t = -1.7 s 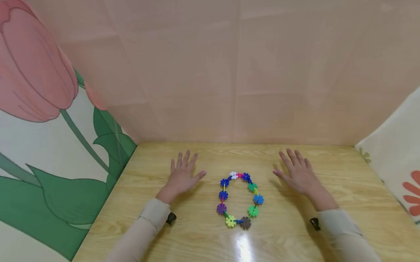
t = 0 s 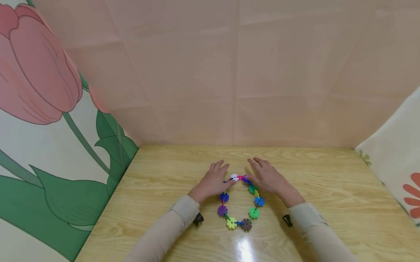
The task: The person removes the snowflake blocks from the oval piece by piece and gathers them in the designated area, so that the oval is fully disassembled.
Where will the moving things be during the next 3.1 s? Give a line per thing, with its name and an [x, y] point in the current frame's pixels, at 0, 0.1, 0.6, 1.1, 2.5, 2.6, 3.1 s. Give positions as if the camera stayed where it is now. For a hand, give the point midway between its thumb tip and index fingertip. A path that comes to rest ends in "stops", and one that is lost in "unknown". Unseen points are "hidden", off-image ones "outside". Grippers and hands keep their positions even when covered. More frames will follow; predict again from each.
multicolored snowflake block chain: [232, 223] [232, 223] [232, 223] [232, 223] [229, 228] [228, 229] [227, 233]
right hand: [255, 168] [254, 168] [250, 171] [247, 175] [248, 180] [247, 180] [248, 184]

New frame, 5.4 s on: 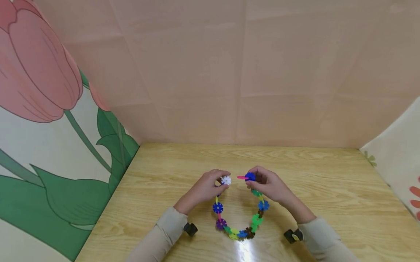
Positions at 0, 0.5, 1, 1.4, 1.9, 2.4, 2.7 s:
multicolored snowflake block chain: [234, 234] [244, 241] [245, 242] [247, 243] [251, 240] [256, 240] [259, 242]
pink snowflake block: [241, 178] [240, 178] [240, 180] [240, 178] [235, 175] [209, 174] [197, 174]
green snowflake block: [256, 192] [258, 193] [256, 194] [258, 193] [262, 190] [263, 185] [263, 183]
left hand: [238, 181] [246, 180] [250, 181] [251, 180] [245, 177] [219, 174] [206, 173]

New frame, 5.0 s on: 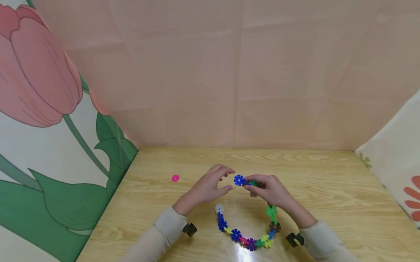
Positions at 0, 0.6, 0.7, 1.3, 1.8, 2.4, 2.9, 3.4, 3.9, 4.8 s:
dark blue snowflake block: [239, 180] [238, 181] [239, 181] [238, 180] [226, 178] [194, 178] [168, 176] [164, 179] stops
left hand: [241, 180] [250, 183] [250, 183] [249, 181] [237, 179] [204, 179] [178, 176] [173, 179] [173, 176] [221, 178]

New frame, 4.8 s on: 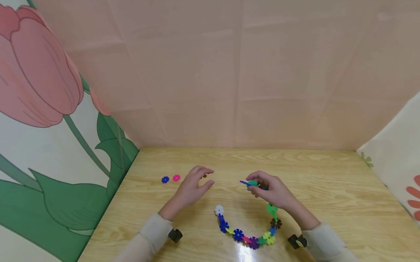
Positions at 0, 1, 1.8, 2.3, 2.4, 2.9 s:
dark blue snowflake block: [244, 182] [241, 183] [240, 184] [236, 179] [234, 178] [204, 179]
left hand: [222, 178] [248, 184] [250, 186] [246, 181] [243, 180] [213, 179]

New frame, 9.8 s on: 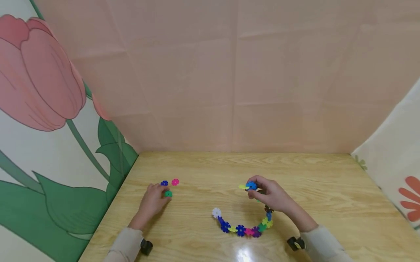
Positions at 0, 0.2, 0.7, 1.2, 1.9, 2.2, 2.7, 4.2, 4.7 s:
yellow snowflake block: [243, 187] [242, 187] [242, 189] [240, 189] [239, 190] [239, 190] [241, 190] [190, 185] [186, 183]
left hand: [178, 195] [177, 195] [182, 190] [225, 187] [249, 192] [248, 190] [247, 190] [200, 186] [195, 185]

